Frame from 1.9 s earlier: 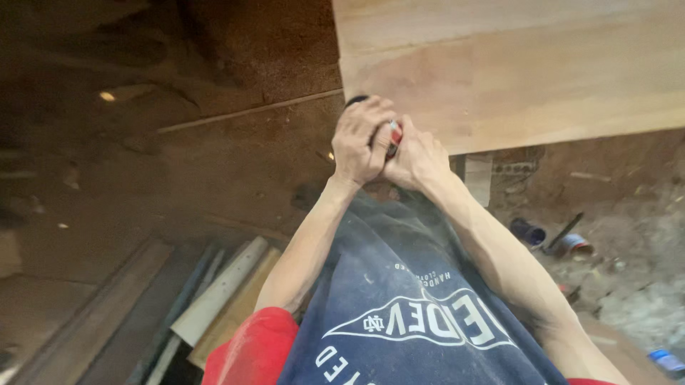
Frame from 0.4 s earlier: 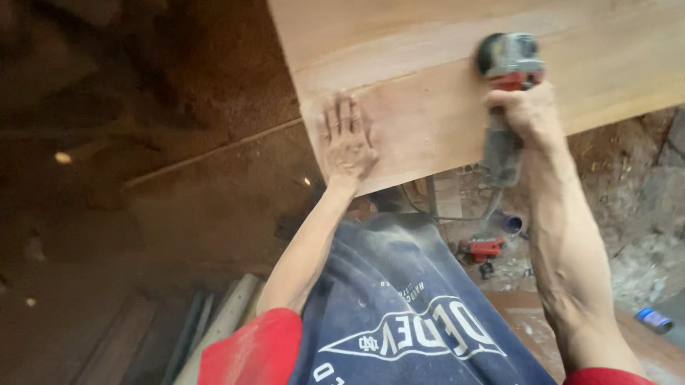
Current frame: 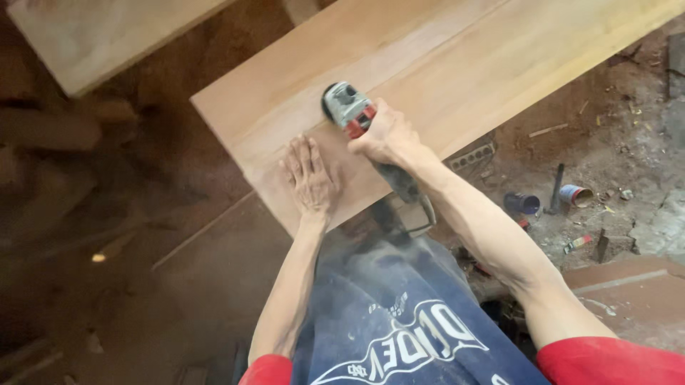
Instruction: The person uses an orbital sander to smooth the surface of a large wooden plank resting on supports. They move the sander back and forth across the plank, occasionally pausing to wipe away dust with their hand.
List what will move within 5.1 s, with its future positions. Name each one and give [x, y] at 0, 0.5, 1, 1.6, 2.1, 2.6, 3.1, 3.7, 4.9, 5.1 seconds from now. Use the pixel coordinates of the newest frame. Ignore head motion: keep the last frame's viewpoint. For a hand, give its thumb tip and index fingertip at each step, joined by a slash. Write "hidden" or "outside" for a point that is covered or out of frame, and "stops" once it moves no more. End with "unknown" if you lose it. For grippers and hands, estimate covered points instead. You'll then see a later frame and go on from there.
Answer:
grey and red corded sander: [372, 137] [485, 31] [275, 146] [333, 88] [359, 48] [234, 119] [260, 139] [370, 92] [331, 181] [346, 165]
left hand: [337, 165]/[309, 139] [346, 175]/[321, 145] [281, 211]/[260, 199] [262, 165]/[225, 156] [255, 165]/[221, 158] [244, 167]/[214, 158] [246, 162]/[218, 156] [278, 147]/[234, 132] [320, 149]/[327, 143] [341, 139]/[346, 134]
right hand: [354, 144]/[373, 114] [460, 29]/[475, 29] [264, 161]/[261, 140] [309, 97]/[305, 75] [340, 57]/[347, 34] [218, 139]/[220, 107] [245, 152]/[248, 116] [355, 104]/[356, 80] [306, 183]/[321, 159] [328, 167]/[341, 150]

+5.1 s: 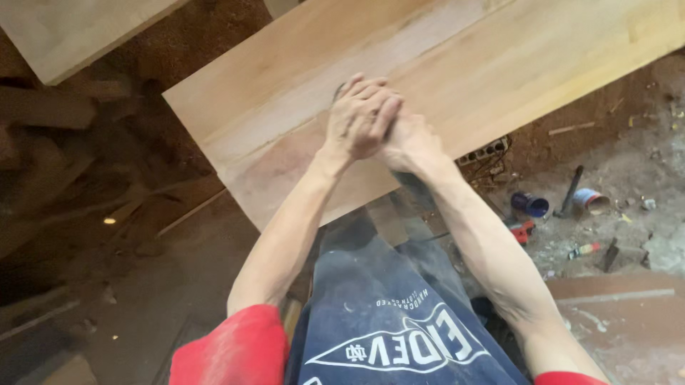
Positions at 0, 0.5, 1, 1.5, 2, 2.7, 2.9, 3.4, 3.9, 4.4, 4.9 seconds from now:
grey and red corded sander: [390, 137] [402, 141] [314, 185] [306, 189] [386, 176] [381, 200] [353, 159] [379, 208] [389, 260] [493, 254] [357, 228]
left hand: [391, 108]/[397, 104] [410, 107]/[412, 99] [304, 153]/[315, 147] [295, 157]/[304, 151] [394, 149]/[393, 142] [372, 182]/[372, 170] [342, 136]/[344, 128] [374, 186]/[373, 175] [389, 244]/[392, 237] [516, 238]/[516, 230] [359, 208]/[363, 201]
right hand: [371, 136]/[386, 121] [381, 149]/[395, 119] [283, 190]/[307, 157] [283, 196]/[307, 159] [366, 185]/[383, 156] [382, 202]/[381, 187] [358, 162]/[351, 148] [371, 207]/[366, 186] [381, 260]/[395, 239] [476, 253]/[486, 231] [352, 226]/[366, 202]

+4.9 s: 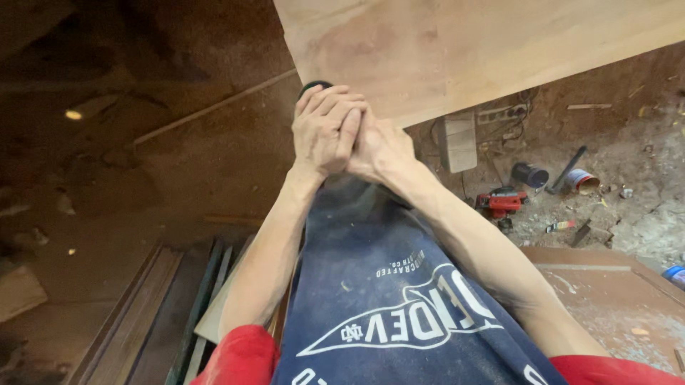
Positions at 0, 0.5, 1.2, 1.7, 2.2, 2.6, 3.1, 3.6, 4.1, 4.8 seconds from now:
grey and red corded sander: [351, 144] [457, 115] [519, 72] [370, 99] [373, 84] outside [355, 10] [278, 58] [228, 72] [254, 60]
left hand: [358, 115]/[363, 109] [488, 75]/[488, 72] [558, 22]/[550, 23] [372, 65]/[375, 58] [336, 48]/[335, 32] [340, 52]/[308, 14] [346, 55]/[303, 25] [289, 137]/[258, 132] [277, 141]/[245, 136] [283, 146]/[253, 142]
right hand: [344, 143]/[362, 119] [445, 109]/[460, 96] [504, 71]/[515, 56] [357, 98]/[378, 80] [357, 95]/[379, 64] outside [337, 25]/outside [270, 83]/[265, 61] [222, 84]/[204, 64] [247, 82]/[240, 48]

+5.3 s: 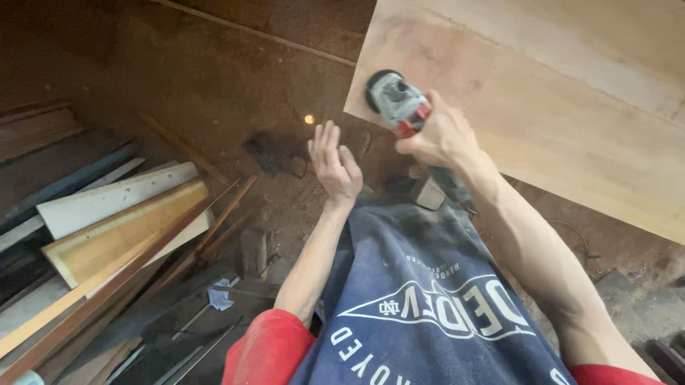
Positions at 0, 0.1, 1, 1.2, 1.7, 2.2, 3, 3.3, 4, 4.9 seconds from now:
grey and red corded sander: [420, 133] [408, 132] [483, 189] [449, 170] [442, 140] [584, 227] [614, 202] [557, 157] [673, 184] [546, 116]
left hand: [343, 146]/[335, 127] [341, 147]/[331, 129] [510, 196]/[515, 177] [483, 166]/[489, 151] [476, 111]/[478, 110] [636, 214]/[638, 212] [535, 166]/[558, 139] [455, 131]/[449, 102] [517, 146]/[531, 102] [490, 123]/[482, 87]
right hand: [403, 146]/[426, 101] [391, 143]/[413, 105] [467, 187]/[480, 164] [439, 168]/[452, 149] [423, 137]/[451, 114] [568, 215]/[578, 208] [599, 197]/[617, 182] [543, 159]/[579, 139] [662, 169]/outside [536, 112]/[570, 83]

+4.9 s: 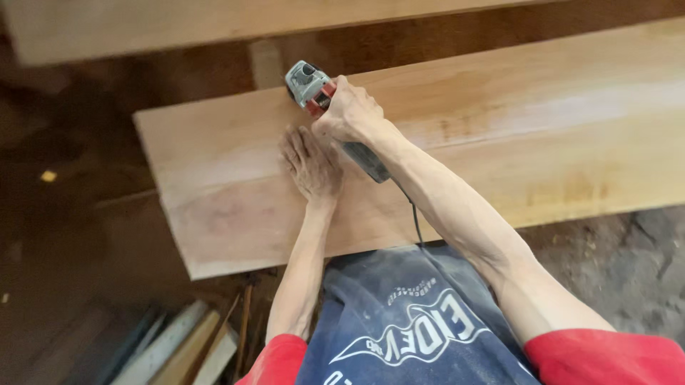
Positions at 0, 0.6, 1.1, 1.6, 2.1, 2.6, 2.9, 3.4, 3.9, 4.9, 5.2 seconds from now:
grey and red corded sander: [336, 121] [520, 102] [649, 123] [527, 113] [415, 146] [509, 121] [377, 153] [433, 160] [479, 151] [356, 219] [341, 237]
left hand: [330, 145]/[301, 127] [409, 131]/[388, 89] [401, 132]/[378, 85] [427, 128]/[411, 91] [357, 162]/[339, 135] [363, 152]/[354, 135] [358, 145]/[350, 123] [447, 136]/[443, 130] [505, 127]/[502, 119] [350, 194]/[347, 181] [330, 217]/[331, 206]
right hand: [318, 127]/[335, 88] [500, 99]/[519, 82] [632, 110]/[636, 107] [505, 114]/[523, 96] [401, 155]/[420, 124] [481, 124]/[494, 106] [358, 169]/[375, 142] [413, 174]/[430, 152] [460, 171]/[470, 146] [347, 229]/[349, 205] [339, 244]/[337, 221]

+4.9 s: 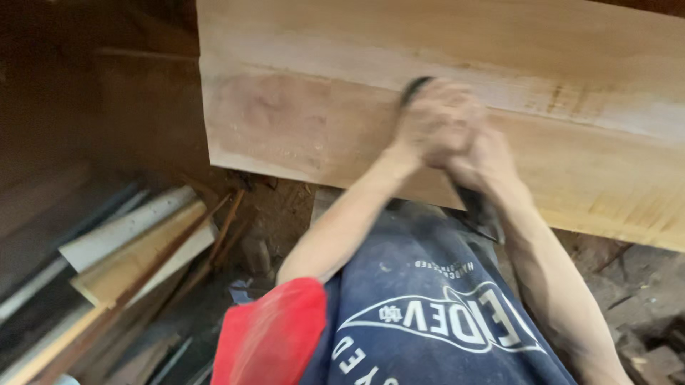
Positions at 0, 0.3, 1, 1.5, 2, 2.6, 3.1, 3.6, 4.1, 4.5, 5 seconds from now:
grey and red corded sander: [455, 150] [431, 159] [404, 143] [403, 166] [396, 139] [370, 137] [441, 169] [597, 240] outside [587, 316] [618, 284]
left hand: [474, 119]/[476, 105] [445, 131]/[446, 121] [406, 104]/[409, 100] [365, 176]/[350, 159] [366, 186]/[329, 175] [368, 183]/[334, 172] [384, 173]/[353, 155] [479, 196]/[475, 152] [526, 217]/[533, 175] [518, 207]/[529, 172] [511, 209]/[522, 180]
right hand: [437, 155]/[450, 133] [419, 166]/[427, 143] [391, 149]/[401, 134] [393, 182]/[398, 153] [377, 162]/[376, 135] [351, 155]/[347, 128] [419, 178]/[439, 144] [581, 233]/[615, 217] outside [577, 317]/[604, 291] [596, 286]/[633, 263]

